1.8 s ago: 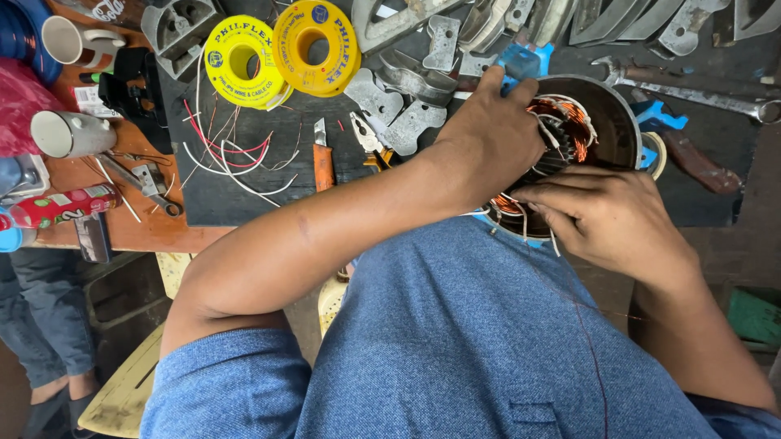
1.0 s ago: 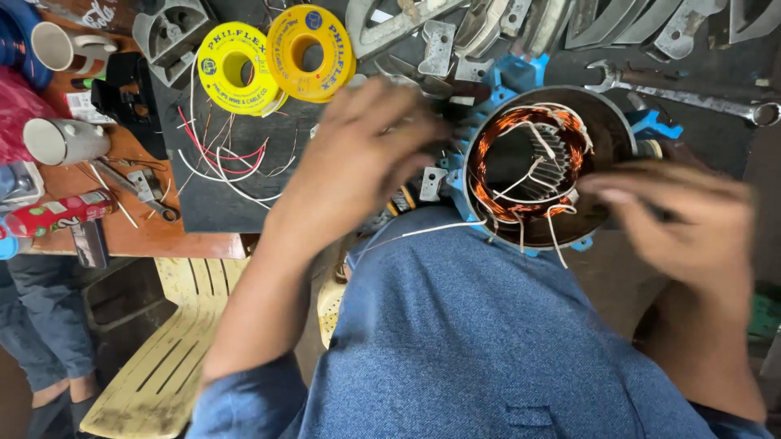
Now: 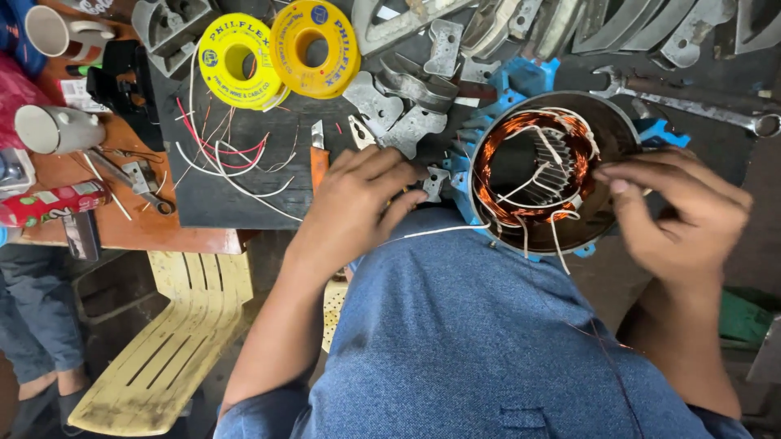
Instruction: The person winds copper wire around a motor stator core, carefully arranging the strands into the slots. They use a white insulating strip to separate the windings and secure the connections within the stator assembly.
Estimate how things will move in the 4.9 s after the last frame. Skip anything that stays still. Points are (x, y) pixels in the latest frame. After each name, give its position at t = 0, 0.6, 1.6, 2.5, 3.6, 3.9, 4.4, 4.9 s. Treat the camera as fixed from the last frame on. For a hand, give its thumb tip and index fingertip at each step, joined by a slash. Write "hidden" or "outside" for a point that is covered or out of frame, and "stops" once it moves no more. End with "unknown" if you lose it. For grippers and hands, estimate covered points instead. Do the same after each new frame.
left hand: (428, 198)/(420, 182) (472, 179)/(473, 163) (495, 172)/(490, 170) (402, 194)/(402, 174) (415, 190)/(419, 172) (417, 194)/(423, 177) (433, 199)/(432, 181) (476, 191)/(465, 188)
right hand: (614, 171)/(605, 171) (561, 207)/(554, 206) (515, 210)/(521, 196) (515, 204)/(516, 196) (513, 205)/(513, 199) (513, 206)/(511, 200) (512, 204)/(511, 200) (516, 212)/(511, 198)

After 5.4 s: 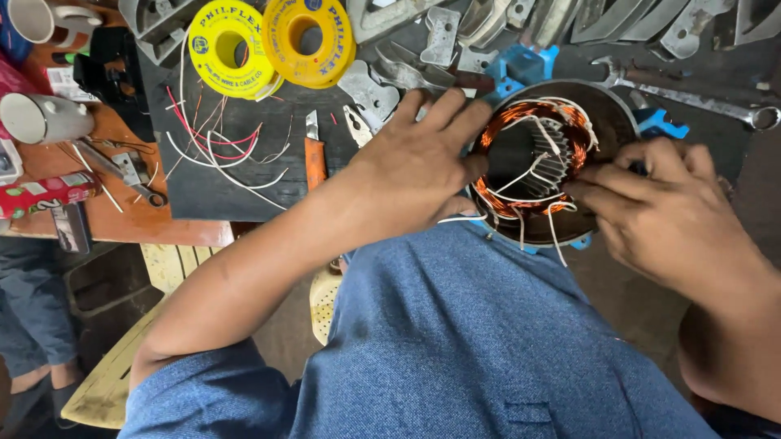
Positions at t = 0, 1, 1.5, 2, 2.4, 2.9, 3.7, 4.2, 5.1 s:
left hand: (470, 217)/(477, 169) (473, 214)/(464, 169) (474, 216)/(471, 161) (474, 214)/(470, 162) (473, 217)/(475, 154) (469, 216)/(483, 141) (471, 218)/(489, 131) stops
right hand: (602, 207)/(572, 191) (578, 222)/(550, 198) (577, 216)/(548, 197) (578, 216)/(545, 197) (576, 216)/(545, 198) (577, 219)/(540, 196) (577, 215)/(543, 197) stops

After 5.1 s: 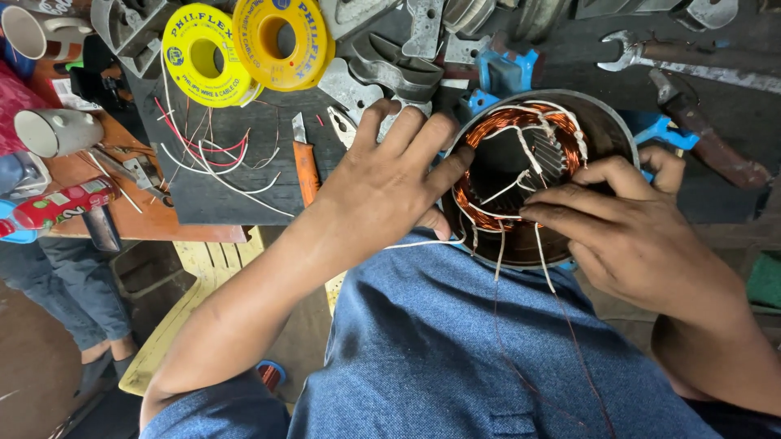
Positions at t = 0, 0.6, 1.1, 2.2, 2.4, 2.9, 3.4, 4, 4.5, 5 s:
blue motor stator with copper windings and white leads: (541, 176) (538, 175) (535, 175) (513, 193) (513, 193) (535, 168) stops
left hand: (448, 238)/(467, 145) (450, 237)/(473, 150) (432, 255)/(423, 232) (336, 297)/(345, 275) (327, 299)/(339, 276) (448, 181)/(464, 194) (587, 212)/(620, 190) (513, 312)/(514, 302) (382, 277)/(388, 237) (354, 263)/(369, 266)
right hand: (560, 231)/(527, 211) (560, 229)/(526, 207) (565, 226)/(529, 208) (587, 210)/(590, 217) (561, 270)/(561, 261) (595, 268)/(592, 252) (610, 198)/(614, 189) (706, 186)/(695, 179) (547, 311)/(554, 301) (559, 317)/(573, 299)

